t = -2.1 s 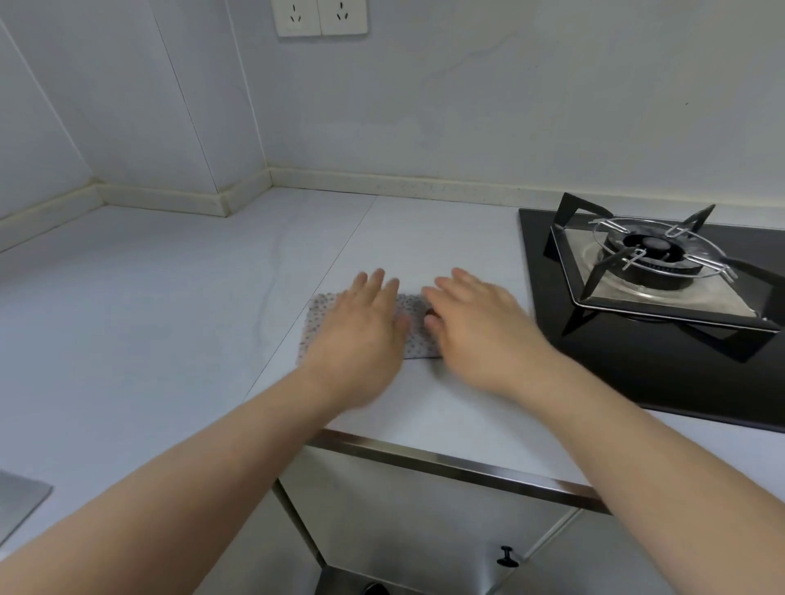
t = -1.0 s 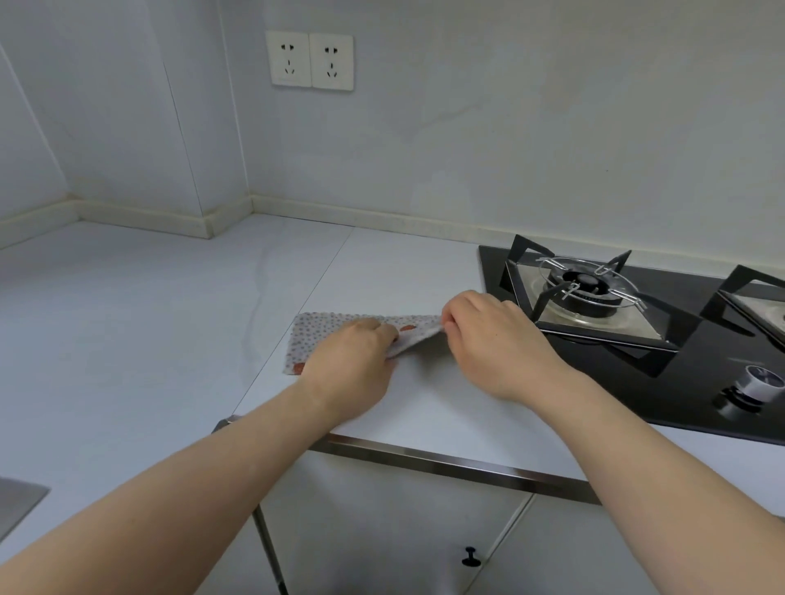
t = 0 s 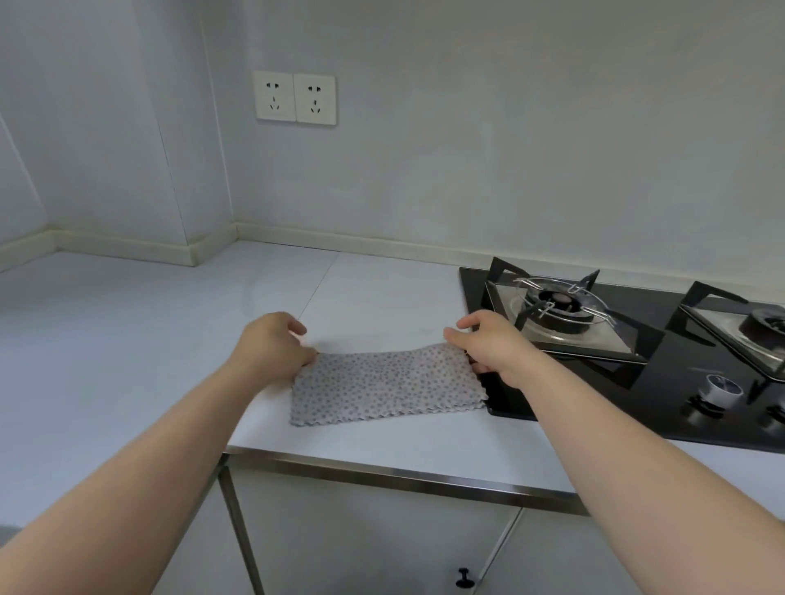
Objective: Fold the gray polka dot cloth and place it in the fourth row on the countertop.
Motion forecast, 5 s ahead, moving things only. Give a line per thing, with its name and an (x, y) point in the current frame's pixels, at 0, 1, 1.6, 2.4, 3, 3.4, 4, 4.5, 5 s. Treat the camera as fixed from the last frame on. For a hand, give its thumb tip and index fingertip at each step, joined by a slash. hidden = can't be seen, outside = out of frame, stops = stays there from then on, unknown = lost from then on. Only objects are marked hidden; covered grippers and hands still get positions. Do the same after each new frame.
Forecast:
gray polka dot cloth: (388, 384) (338, 392) (339, 384) (337, 389) (359, 363) (530, 414) outside outside hidden
left hand: (311, 351)/(299, 335) (272, 341)/(303, 325) (308, 359)/(308, 351) (322, 347)/(308, 354) (333, 314)/(328, 308) (453, 340)/(443, 338) outside outside unknown
right hand: (443, 332)/(452, 331) (341, 316)/(342, 291) (360, 349)/(372, 344) (352, 353)/(369, 358) (386, 350)/(396, 351) (573, 363)/(603, 376) outside outside unknown

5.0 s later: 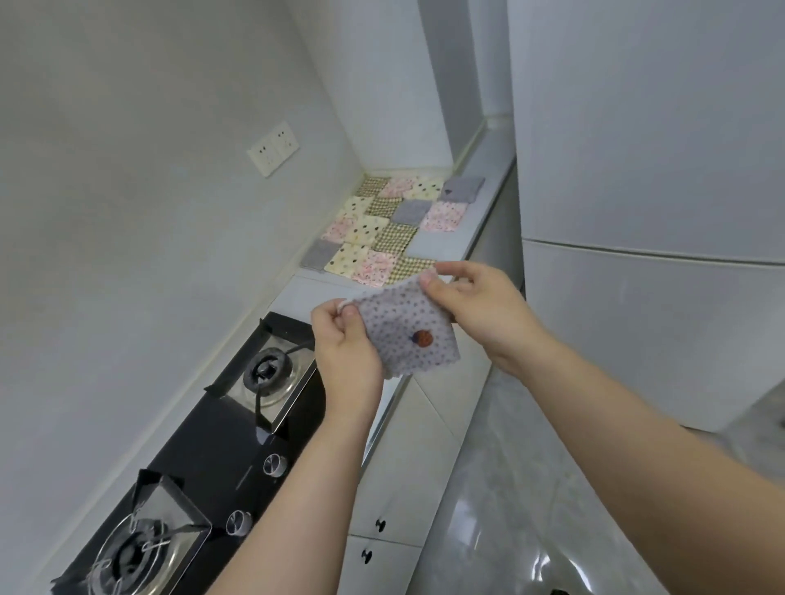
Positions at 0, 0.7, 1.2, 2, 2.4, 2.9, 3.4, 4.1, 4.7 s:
gray polka dot cloth: (405, 328) (398, 246) (411, 223) (390, 221) (395, 200) (398, 200) (398, 195) (426, 159) (451, 172)
left hand: (343, 305)/(348, 305) (367, 224)/(377, 239) (378, 211)/(386, 224) (382, 232)/(378, 238) (399, 210)/(388, 213) (398, 210)/(385, 212) (398, 209)/(390, 212) (425, 171)/(422, 177) (439, 186)/(437, 187)
right hand: (417, 273)/(428, 269) (415, 212)/(424, 224) (426, 202)/(426, 229) (391, 211)/(406, 219) (401, 194)/(409, 198) (406, 196)/(415, 196) (400, 190)/(405, 194) (430, 160)/(430, 165) (459, 171)/(464, 173)

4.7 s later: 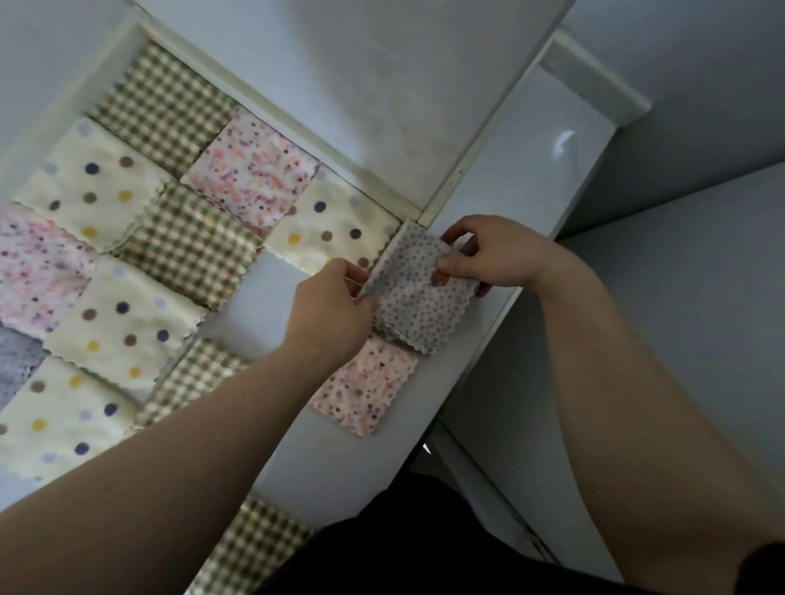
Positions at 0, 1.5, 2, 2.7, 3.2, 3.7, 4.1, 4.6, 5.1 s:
gray polka dot cloth: (417, 288) outside outside outside outside outside stops
cream polka dot cloth: (59, 420) (59, 420) (59, 420) (59, 420) (59, 420) (34, 459) (30, 464) (10, 423) (116, 327)
left hand: (370, 290)/(364, 278) outside outside outside outside outside (34, 491)/(19, 511) outside (89, 369)/(88, 372)
right hand: (434, 264)/(443, 244) outside unknown

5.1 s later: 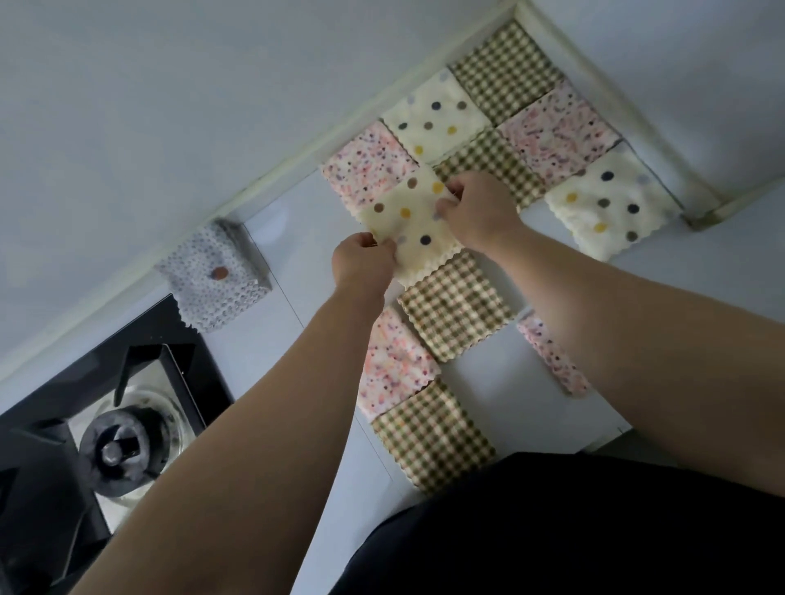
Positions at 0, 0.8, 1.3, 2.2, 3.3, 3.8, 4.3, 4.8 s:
cream polka dot cloth: (410, 224) (412, 212) (570, 217) (578, 209) (455, 150) (416, 108) (423, 110) (428, 108)
left hand: (390, 245)/(390, 246) (404, 233)/(399, 228) (576, 236)/(564, 236) (585, 230)/(569, 224) (440, 160)/(437, 155) (381, 126)/(370, 114) (424, 135)/(410, 98) (367, 207)/(363, 181)
right hand: (442, 201)/(448, 207) (436, 192)/(437, 165) (628, 198)/(616, 192) (622, 203)/(646, 175) (500, 101)/(507, 98) (459, 78)/(440, 74) (454, 95)/(432, 64) (411, 173)/(395, 176)

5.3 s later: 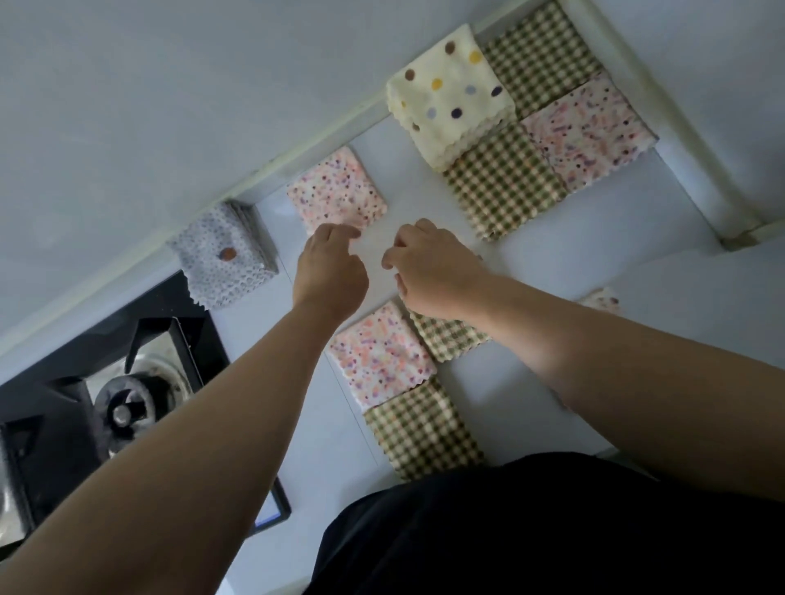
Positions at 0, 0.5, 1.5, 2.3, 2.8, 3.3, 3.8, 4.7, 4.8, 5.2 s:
pink speckled cloth: (381, 355) (381, 361) (594, 346) (607, 311) (577, 195) (628, 309) (625, 257) (587, 266) (557, 264) (418, 251)
pink speckled cloth: (589, 131) (589, 131) (589, 131) (589, 131) (583, 114) (614, 235) hidden hidden hidden hidden
left hand: (346, 259)/(355, 230) (356, 341)/(350, 341) (564, 354)/(552, 346) (580, 317)/(554, 312) (560, 205)/(552, 210) (596, 312)/(585, 310) (595, 250)/(576, 260) (600, 225)/(565, 229) (567, 218)/(542, 217) (405, 202)/(392, 188)
right hand: (404, 271)/(386, 259) (364, 324)/(367, 310) (614, 323)/(631, 314) (608, 285)/(609, 263) (582, 156)/(591, 152) (630, 272)/(635, 260) (655, 236)/(666, 218) (592, 254)/(581, 221) (559, 252)/(559, 240) (439, 232)/(451, 210)

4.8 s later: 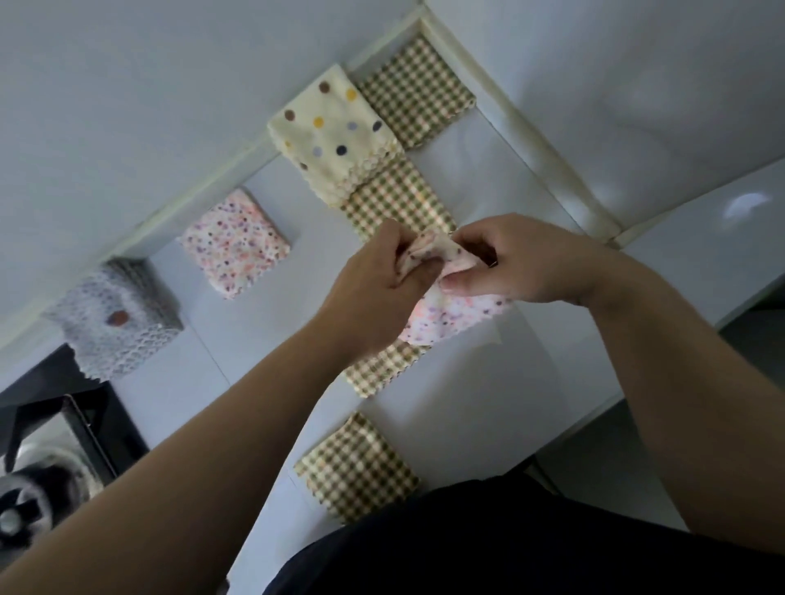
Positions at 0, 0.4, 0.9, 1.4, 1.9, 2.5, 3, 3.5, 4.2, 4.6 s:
cream polka dot cloth: (334, 135) (334, 135) (334, 135) (334, 135) (334, 135) (322, 118) (327, 132) (284, 164) (281, 182) (281, 182)
pink speckled cloth: (448, 292) (317, 293) (241, 252) (222, 224) (227, 217) (195, 238) (205, 239) stops
brown checkered cloth: (383, 364) (383, 364) (383, 364) (383, 364) (383, 364) (383, 364) (383, 364) (383, 364) (377, 342) (354, 371)
left hand: (440, 254)/(419, 254) (285, 252)/(272, 238) (198, 256)/(201, 254) (203, 246)/(178, 249) (220, 253)/(213, 217) (226, 234)/(227, 191) (333, 157)/(323, 127) (282, 198)/(284, 163) (344, 337)/(332, 321) (317, 386)/(311, 370)
right hand: (440, 285)/(441, 272) (322, 280)/(336, 254) (263, 256)/(275, 255) (237, 230)/(248, 226) (249, 218)/(256, 204) (295, 149)/(290, 140) (360, 149)/(351, 129) (320, 166)/(315, 143) (381, 329)/(409, 316) (354, 376)/(366, 366)

